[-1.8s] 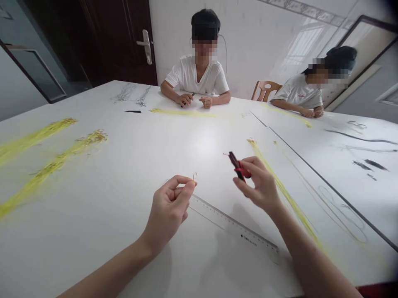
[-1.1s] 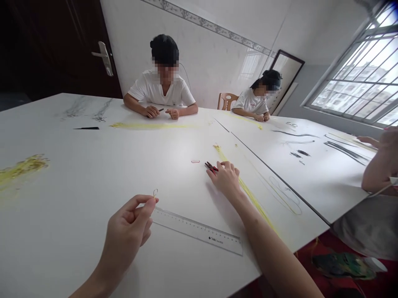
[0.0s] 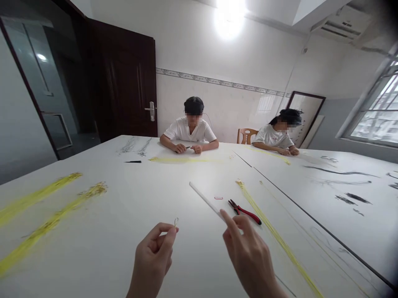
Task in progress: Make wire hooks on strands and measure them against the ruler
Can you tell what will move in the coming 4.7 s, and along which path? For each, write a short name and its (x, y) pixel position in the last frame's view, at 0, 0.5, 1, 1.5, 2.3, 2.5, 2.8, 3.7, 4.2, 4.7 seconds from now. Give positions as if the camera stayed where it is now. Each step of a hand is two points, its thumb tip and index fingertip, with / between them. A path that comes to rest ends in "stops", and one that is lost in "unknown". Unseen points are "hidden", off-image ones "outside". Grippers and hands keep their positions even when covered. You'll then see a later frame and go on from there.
clear plastic ruler: (234, 223) (233, 227) (216, 272) (212, 283) (218, 260) (215, 254) (210, 247) (231, 232) stops
small wire hook on yellow strand: (176, 223) (176, 226) (202, 252) (204, 263) hidden hidden hidden (183, 237) (187, 234) (188, 235)
left hand: (178, 225)/(176, 239) (174, 230)/(170, 246) (198, 256)/(193, 271) (201, 264)/(196, 277) (203, 262)/(204, 262) (203, 250)/(199, 255) (198, 242)/(191, 251) (182, 235)/(176, 249) (184, 237)/(184, 245) (186, 239)/(187, 249)
right hand: (232, 230)/(223, 214) (237, 229)/(223, 218) (220, 249)/(209, 239) (220, 255)/(207, 257) (214, 243)/(207, 250) (209, 241)/(202, 249) (206, 233)/(199, 241) (225, 241)/(221, 221) (224, 245)/(220, 224) (228, 244)/(221, 222)

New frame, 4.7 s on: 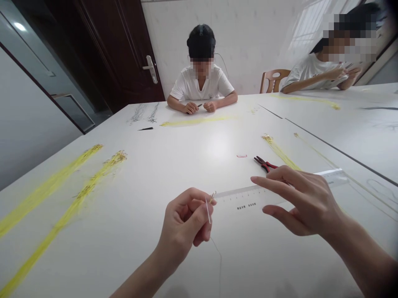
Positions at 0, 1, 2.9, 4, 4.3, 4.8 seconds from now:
clear plastic ruler: (278, 193) (278, 193) (260, 233) (296, 199) (296, 202) (289, 203)
left hand: (209, 201)/(212, 211) (209, 199)/(211, 207) (232, 237)/(234, 215) (211, 197)/(203, 214) (209, 201)/(202, 220) (211, 212)/(203, 230)
right hand: (265, 204)/(255, 180) (264, 204)/(256, 180) (251, 214)/(242, 217) (273, 208)/(269, 173) (264, 223)/(264, 180) (265, 218)/(262, 180)

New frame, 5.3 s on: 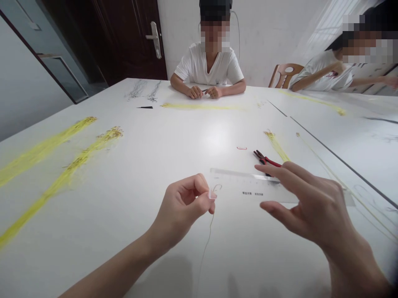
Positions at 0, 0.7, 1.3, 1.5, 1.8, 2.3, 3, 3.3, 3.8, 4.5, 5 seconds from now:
clear plastic ruler: (282, 190) (231, 219) (275, 228) (277, 230) (278, 229) (283, 226) (288, 219) stops
small wire hook on yellow strand: (216, 189) (221, 200) (226, 213) (231, 213) (233, 214) (235, 219) stops
left hand: (211, 196)/(201, 209) (221, 206)/(216, 213) (217, 209)/(222, 214) (221, 214)/(225, 218) (224, 217)/(227, 224) (222, 220)/(224, 227) (222, 224)/(226, 229) (221, 224)/(225, 227) (222, 224)/(226, 228) (222, 222)/(230, 225) (219, 223)/(229, 226)
right hand: (257, 200)/(263, 170) (245, 201)/(237, 207) (245, 219)/(234, 210) (244, 220)/(238, 209) (247, 222)/(238, 209) (236, 244)/(230, 216) (254, 246)/(237, 221) (255, 251)/(237, 223) (254, 250)/(236, 223) (250, 256)/(238, 225) (252, 256)/(240, 227)

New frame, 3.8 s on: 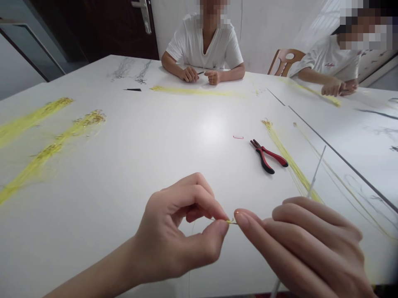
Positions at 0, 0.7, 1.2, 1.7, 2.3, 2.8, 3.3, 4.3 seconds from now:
clear plastic ruler: (302, 218) (300, 220) (300, 220) (300, 219) (298, 221) (256, 188) (242, 184) (237, 178)
small wire hook on yellow strand: (233, 222) (233, 221) (233, 222) (234, 222) (233, 207) (207, 169) (210, 172) (216, 187)
left hand: (217, 223)/(224, 231) (218, 221)/(228, 227) (215, 222)/(227, 227) (215, 219)/(227, 226) (212, 206)/(219, 212) (202, 175)/(196, 189) (208, 175)/(198, 189) (212, 185)/(204, 199)
right hand: (258, 258)/(236, 223) (255, 270)/(238, 226) (258, 270)/(240, 227) (246, 264)/(234, 231) (251, 233)/(247, 211) (230, 172)/(233, 153) (219, 168)/(214, 152) (228, 188)/(221, 186)

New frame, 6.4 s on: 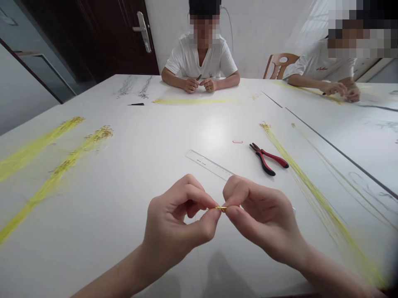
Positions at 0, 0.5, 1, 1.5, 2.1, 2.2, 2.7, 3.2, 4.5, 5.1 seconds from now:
small wire hook on yellow strand: (221, 208) (222, 209) (222, 210) (223, 214) (221, 201) (213, 187) (215, 192) (217, 188) (222, 204) (225, 207)
left hand: (210, 210)/(214, 218) (211, 208)/(218, 216) (210, 207)/(220, 216) (212, 212)/(222, 219) (221, 202)/(212, 217) (214, 192)/(206, 210) (207, 200)/(214, 203) (209, 201)/(211, 203) (207, 203)/(217, 210) (208, 205)/(219, 209)
right hand: (225, 210)/(232, 219) (223, 209)/(233, 224) (224, 210)/(232, 227) (224, 210)/(230, 228) (230, 186)/(221, 190) (229, 185)/(226, 174) (217, 204)/(217, 203) (224, 192)/(223, 201) (231, 205)/(229, 209) (232, 205)/(233, 209)

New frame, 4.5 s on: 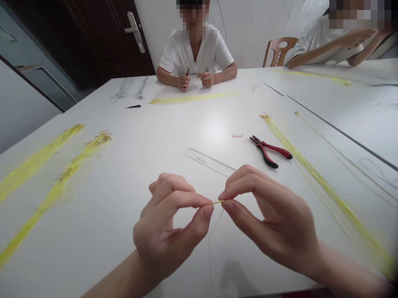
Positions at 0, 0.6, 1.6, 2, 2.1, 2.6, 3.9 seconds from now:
small wire hook on yellow strand: (217, 202) (219, 205) (221, 212) (222, 213) (220, 212) (212, 180) hidden
left hand: (203, 202)/(212, 208) (204, 204)/(214, 207) (201, 204)/(210, 207) (200, 206)/(211, 211) (200, 206)/(212, 208) (212, 183)/(212, 187) (205, 234)/(203, 241)
right hand: (226, 202)/(224, 207) (227, 203)/(227, 207) (228, 208)/(232, 216) (228, 210)/(231, 217) (227, 210)/(230, 216) (217, 179)/(219, 187) (220, 218)/(210, 210)

